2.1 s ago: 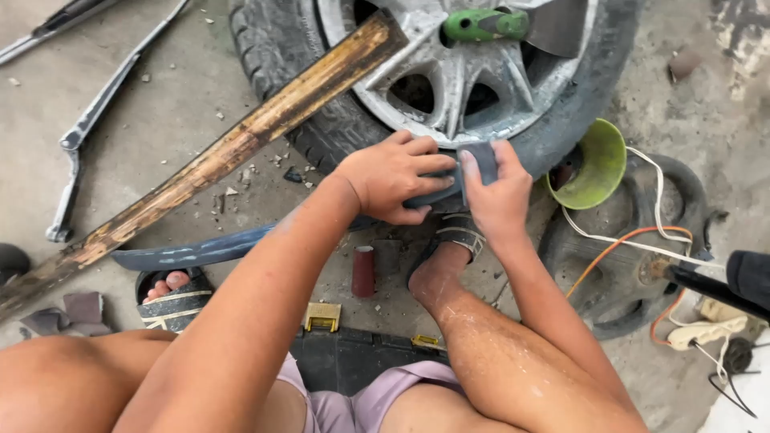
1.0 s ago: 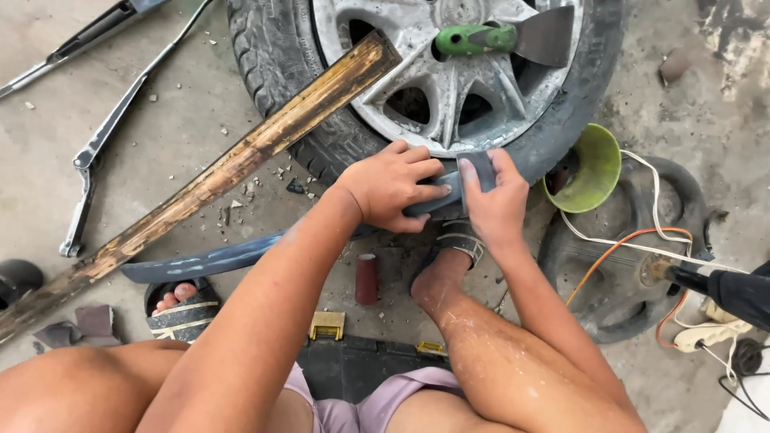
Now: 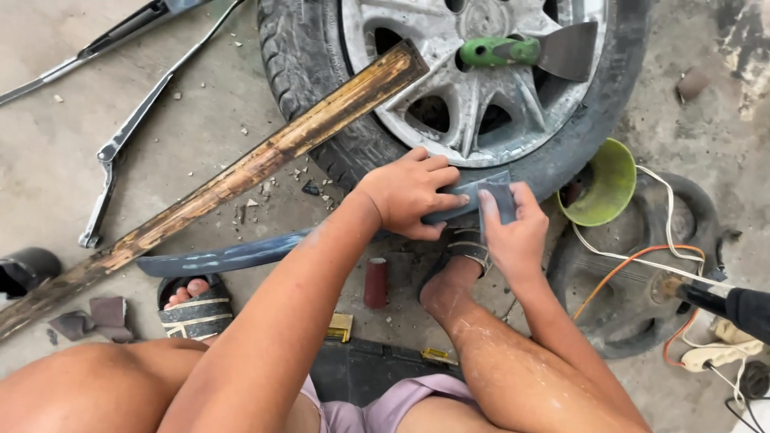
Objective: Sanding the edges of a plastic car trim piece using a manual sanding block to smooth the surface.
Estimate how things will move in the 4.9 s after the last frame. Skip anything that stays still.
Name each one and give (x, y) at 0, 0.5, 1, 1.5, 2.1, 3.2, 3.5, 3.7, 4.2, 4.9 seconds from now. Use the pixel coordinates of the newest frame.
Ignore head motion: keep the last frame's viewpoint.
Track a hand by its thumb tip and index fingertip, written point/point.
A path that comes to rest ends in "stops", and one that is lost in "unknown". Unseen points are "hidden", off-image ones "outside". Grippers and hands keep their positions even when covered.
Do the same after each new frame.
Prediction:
gray sandpaper sanding block: (497, 204) (497, 191) (498, 181) (498, 196) (498, 193) (501, 197) (500, 191) (501, 184) (517, 197) (496, 181)
right hand: (487, 192)/(496, 201) (487, 175)/(496, 184) (492, 167)/(499, 180) (486, 181)/(500, 189) (485, 179)/(501, 184) (490, 186)/(500, 194) (489, 179)/(497, 187) (489, 174)/(502, 179) (512, 184)/(516, 194) (489, 169)/(502, 177)

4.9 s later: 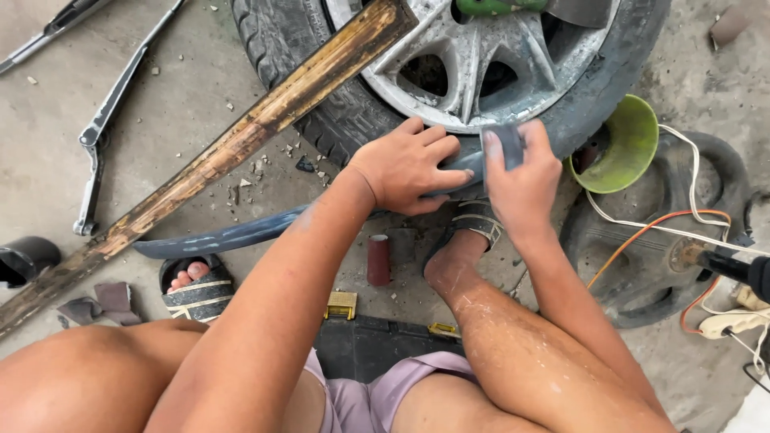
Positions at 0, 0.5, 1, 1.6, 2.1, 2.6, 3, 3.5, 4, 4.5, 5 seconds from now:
gray sandpaper sanding block: (502, 148) (501, 137) (503, 165) (509, 156) (499, 144) (500, 140) (537, 159) (510, 152) (511, 147) (498, 154) (498, 146)
right hand: (493, 135)/(508, 144) (488, 124)/(508, 130) (496, 153)/(512, 167) (503, 143)/(514, 152) (487, 135)/(506, 138) (487, 136)/(504, 136) (525, 149)/(536, 153) (502, 138)/(515, 150) (507, 132)/(515, 145) (482, 140)/(499, 150) (474, 148)/(491, 149)

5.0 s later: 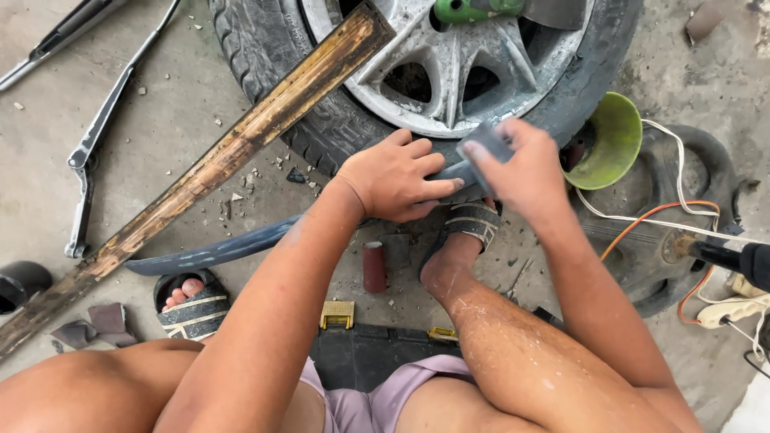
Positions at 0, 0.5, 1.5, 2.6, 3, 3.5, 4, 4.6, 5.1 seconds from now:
gray sandpaper sanding block: (485, 149) (494, 142) (488, 160) (488, 176) (483, 162) (517, 189) (494, 172) (493, 175) (486, 166)
left hand: (438, 202)/(447, 185) (439, 203)/(447, 187) (439, 205)/(452, 166) stops
right hand: (462, 153)/(478, 153) (482, 134)/(497, 123) (479, 147)/(495, 164) (478, 161)/(499, 175) (471, 149)/(495, 158) (516, 182)/(531, 168) (483, 164)/(505, 127) (486, 169)/(498, 180) (481, 156)/(484, 159)

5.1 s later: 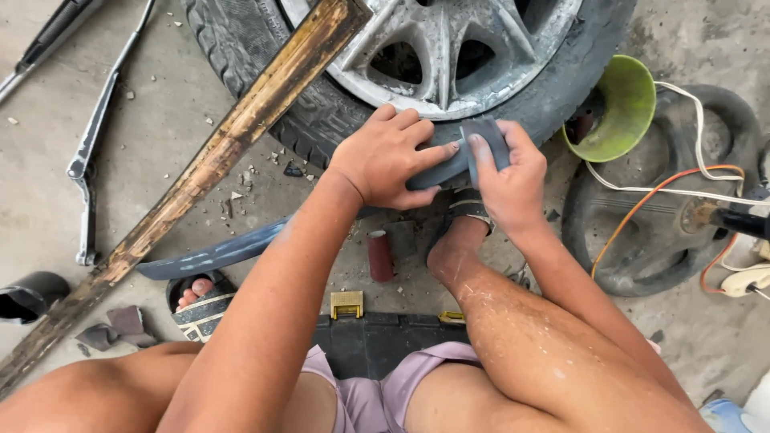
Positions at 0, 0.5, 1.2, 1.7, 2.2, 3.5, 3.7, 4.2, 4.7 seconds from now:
gray sandpaper sanding block: (485, 146) (489, 165) (488, 149) (489, 158) (483, 149) (491, 141) (482, 149) (482, 152) (482, 145)
right hand: (479, 135)/(482, 138) (485, 158)/(493, 142) (485, 139)/(493, 147) (483, 147)/(496, 161) (478, 139)/(490, 154) (484, 134)/(499, 144) (472, 141)/(490, 153) stops

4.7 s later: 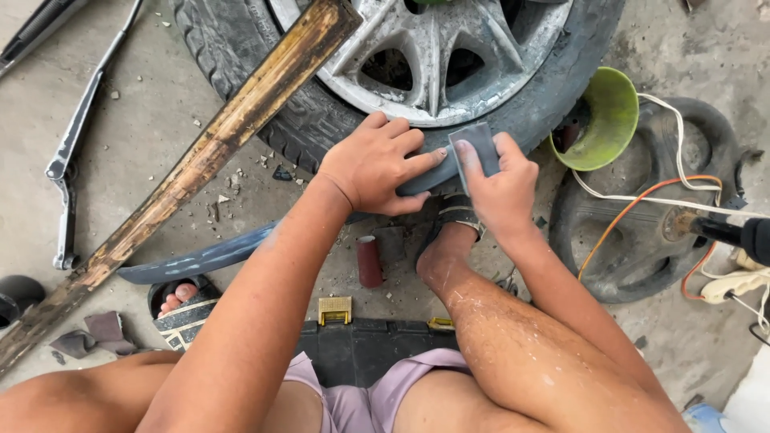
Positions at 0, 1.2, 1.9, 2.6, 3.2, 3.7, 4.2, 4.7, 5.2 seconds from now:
long blue-gray plastic trim strip: (247, 244) (247, 246) (245, 247) (291, 226) (299, 216) (296, 217) stops
gray sandpaper sanding block: (474, 152) (473, 138) (495, 139) (481, 153) (493, 158) (474, 137) (481, 151) (483, 152) (480, 132)
left hand: (429, 195)/(437, 156) (430, 194)/(423, 166) (426, 198)/(425, 164) (426, 183)/(443, 156) (445, 172)/(453, 145) (443, 169)/(449, 144) (449, 169)/(453, 145) (450, 165)/(448, 149) (447, 161)/(449, 150)
right hand: (465, 143)/(484, 166) (455, 134)/(471, 151) (489, 133)/(502, 153) (472, 146)/(488, 168) (488, 146)/(499, 170) (463, 126)/(490, 146) (470, 139)/(494, 167) (471, 141)/(494, 168) (467, 118)/(491, 144)

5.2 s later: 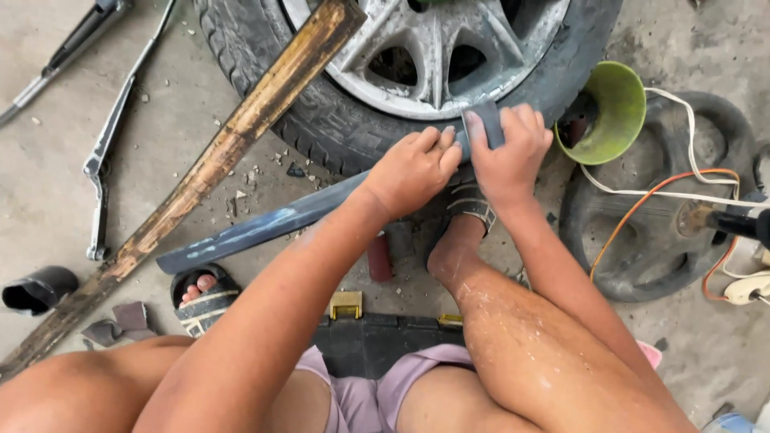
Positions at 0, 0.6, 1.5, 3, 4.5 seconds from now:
gray sandpaper sanding block: (484, 127) (484, 126) (482, 123) (489, 147) (494, 136)
right hand: (471, 113)/(495, 139) (468, 117)/(499, 137) (468, 111)/(494, 136) (477, 135)/(498, 161) (484, 123)/(504, 144)

